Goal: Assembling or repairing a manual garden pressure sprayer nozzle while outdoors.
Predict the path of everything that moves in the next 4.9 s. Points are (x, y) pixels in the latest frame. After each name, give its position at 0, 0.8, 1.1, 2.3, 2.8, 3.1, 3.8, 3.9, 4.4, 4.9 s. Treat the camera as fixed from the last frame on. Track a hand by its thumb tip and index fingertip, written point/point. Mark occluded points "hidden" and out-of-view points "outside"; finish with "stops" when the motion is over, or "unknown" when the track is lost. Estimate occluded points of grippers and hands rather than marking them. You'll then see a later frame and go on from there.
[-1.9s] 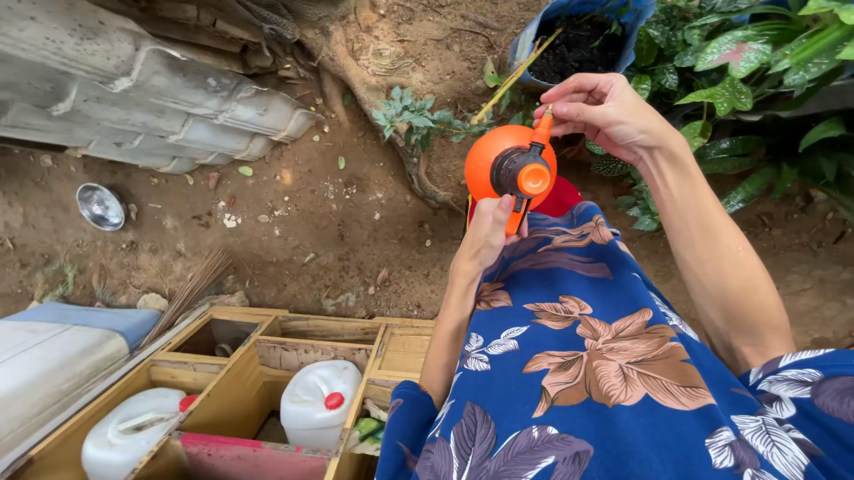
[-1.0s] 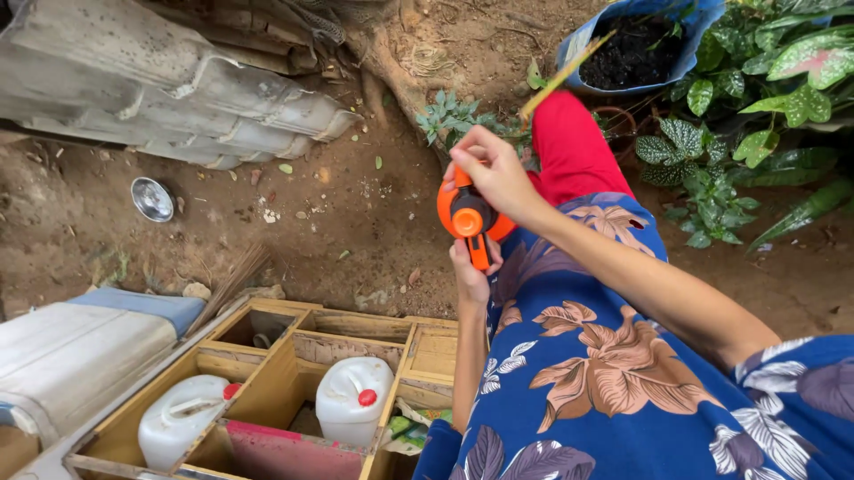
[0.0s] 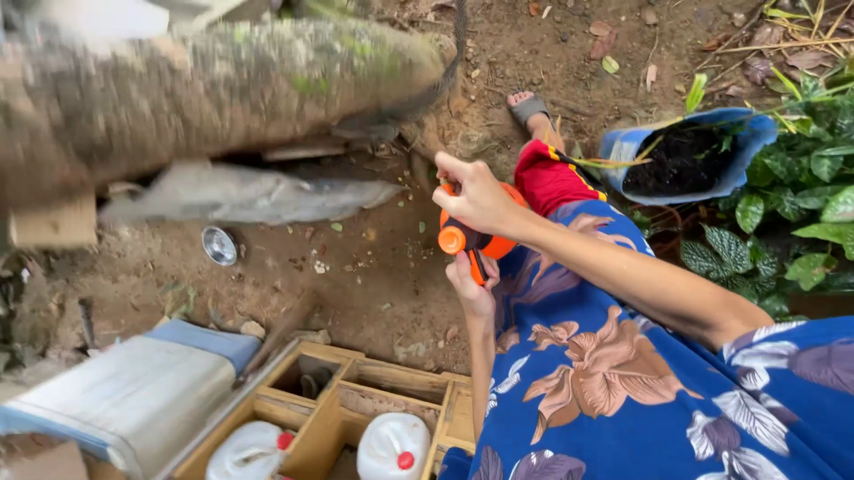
orange pump pressure sprayer: (478, 224) outside outside outside outside outside outside outside outside outside
left hand: (456, 254)/(487, 275) (480, 4)/(483, 70) outside/(482, 29) outside outside outside outside outside outside outside
right hand: (437, 190)/(447, 178) outside outside outside outside outside outside outside outside outside

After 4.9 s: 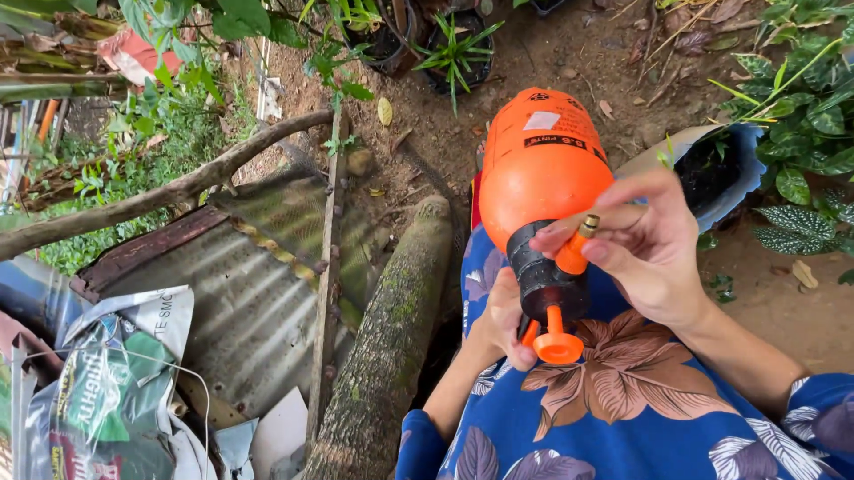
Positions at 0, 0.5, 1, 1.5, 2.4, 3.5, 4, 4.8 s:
orange pump pressure sprayer: (546, 213) (560, 217) (555, 230) (554, 229) (560, 225) (566, 221) (563, 220) (554, 197)
small brass nozzle tip: (590, 223) (613, 218) (611, 204) (616, 198) (627, 195) (635, 189) (634, 186) (624, 143)
left hand: (538, 347)/(556, 300) (547, 344)/(566, 306) (537, 324)/(549, 304) (541, 319)/(537, 309) (550, 307)/(540, 303) (549, 301)/(537, 300) (547, 298)/(536, 297) (546, 256)/(544, 261)
right hand: (590, 248)/(610, 200) (636, 226)/(638, 199) (634, 194)/(603, 196) (632, 200)/(620, 194) (631, 194)/(625, 187) (655, 190)/(636, 179) (652, 184)/(646, 189) (626, 150)/(635, 152)

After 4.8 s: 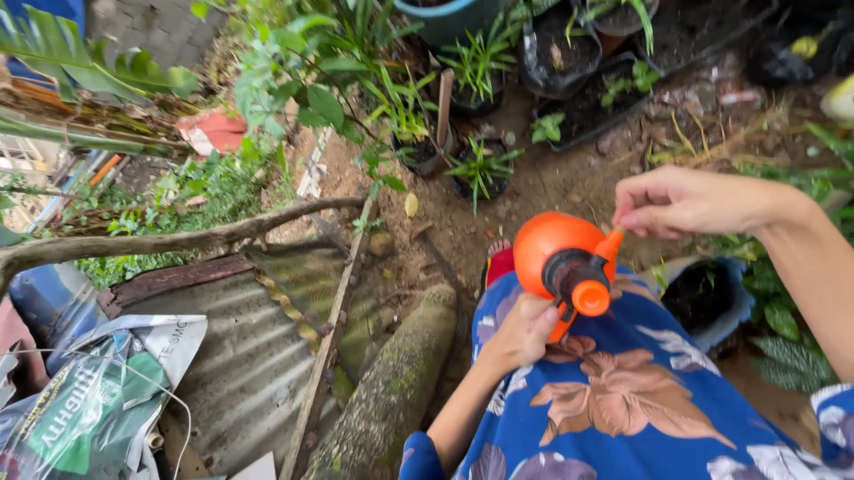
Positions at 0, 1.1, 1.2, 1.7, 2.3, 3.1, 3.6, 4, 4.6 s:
small brass nozzle tip: (622, 227) (611, 215) (609, 216) (613, 227) (611, 222) (616, 213) (637, 259) (655, 265) hidden
left hand: (556, 311)/(552, 323) (551, 309)/(545, 321) (551, 309)/(546, 322) (553, 311)/(545, 324) (550, 313)/(541, 325) (549, 316)/(540, 329) (532, 366)/(572, 349) (519, 373)/(553, 351) (527, 364)/(571, 346)
right hand: (623, 232)/(631, 235) (631, 210)/(607, 191) (627, 204)/(605, 197) (624, 224)/(613, 225) (626, 222)/(604, 215) (629, 224)/(614, 219) (648, 265)/(643, 254) (671, 273)/(660, 255) (808, 311)/(790, 306)

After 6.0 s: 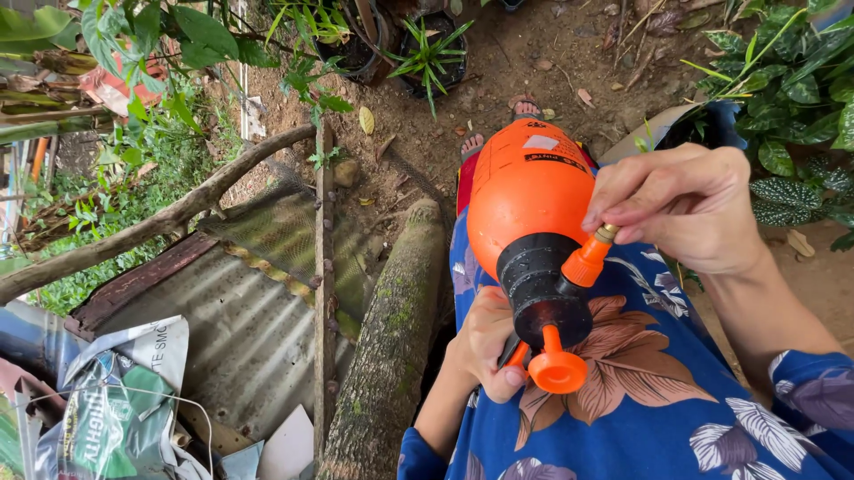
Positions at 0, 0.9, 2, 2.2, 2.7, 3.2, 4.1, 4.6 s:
orange pump pressure sprayer: (536, 233) (531, 235) (542, 230) (545, 224) (543, 195) (550, 161) (536, 187) (502, 189)
small brass nozzle tip: (608, 231) (593, 229) (601, 224) (599, 206) (590, 134) (570, 73) (557, 133) (515, 136)
left hand: (524, 370)/(538, 336) (515, 359)/(545, 331) (511, 366)/(550, 325) (509, 357)/(551, 312) (522, 288)/(529, 283) (585, 208)/(600, 212) (565, 233)/(569, 254) (527, 230)/(537, 251)
right hand: (613, 247)/(621, 236) (594, 255)/(609, 222) (617, 236)/(622, 226) (623, 207)/(633, 196) (599, 139)/(591, 124) (565, 103)/(570, 60) (543, 157)/(556, 123) (507, 157)/(513, 130)

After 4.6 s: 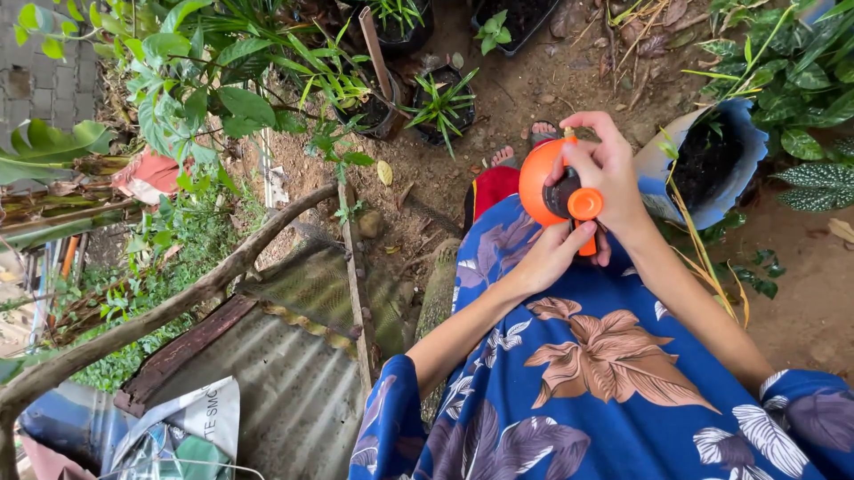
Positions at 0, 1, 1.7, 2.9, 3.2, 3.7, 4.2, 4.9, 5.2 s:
orange pump pressure sprayer: (562, 187) (580, 149) (662, 76) (668, 29) (655, 63) (660, 76) (672, 72) (661, 91) (655, 94)
small brass nozzle tip: (570, 132) (578, 88) (672, 3) outside outside (739, 28) (757, 24) (743, 35) (734, 42)
left hand: (593, 223)/(604, 244) (614, 179)/(628, 205) (713, 108)/(722, 142) (687, 67)/(649, 112) (663, 98)/(646, 142) (686, 116)/(659, 167) (706, 113)/(674, 152) (685, 138)/(657, 174) (685, 140)/(657, 175)
right hand: (564, 153)/(567, 127) (582, 83)/(599, 44) outside outside outside (746, 20)/(756, 34) (724, 3)/(782, 32) (761, 28)/(733, 31) (751, 30)/(736, 39)

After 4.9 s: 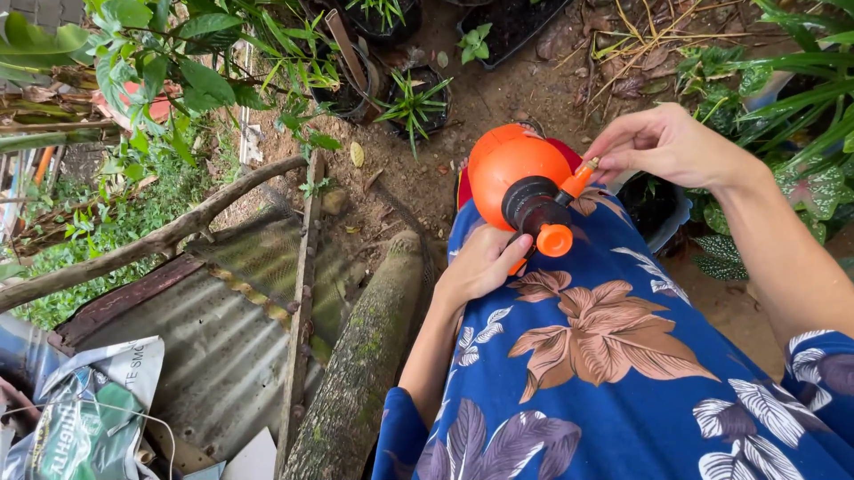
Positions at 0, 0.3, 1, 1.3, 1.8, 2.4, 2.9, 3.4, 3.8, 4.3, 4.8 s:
small brass nozzle tip: (595, 161) (589, 164) (584, 167) (585, 167) (579, 177) (591, 178) (602, 184) (596, 175) (593, 171) (582, 176) (570, 157)
left hand: (528, 239)/(515, 256) (529, 240)/(515, 257) (528, 247)/(511, 263) (525, 245)/(508, 263) (525, 251)/(503, 272) (533, 247)/(510, 270) (538, 249)/(521, 265) (535, 255)/(514, 267) (533, 256)/(512, 269) (530, 256)/(509, 271) (522, 234)/(522, 261)
right hand: (607, 161)/(591, 154) (602, 159)/(593, 161) (579, 163)/(594, 176) (594, 175)/(573, 167) (587, 181)/(572, 172) (594, 187)/(593, 187) (608, 189)/(609, 204) (612, 174)/(596, 166) (603, 177)/(590, 172) (592, 175)/(594, 177) (563, 168)/(573, 157)

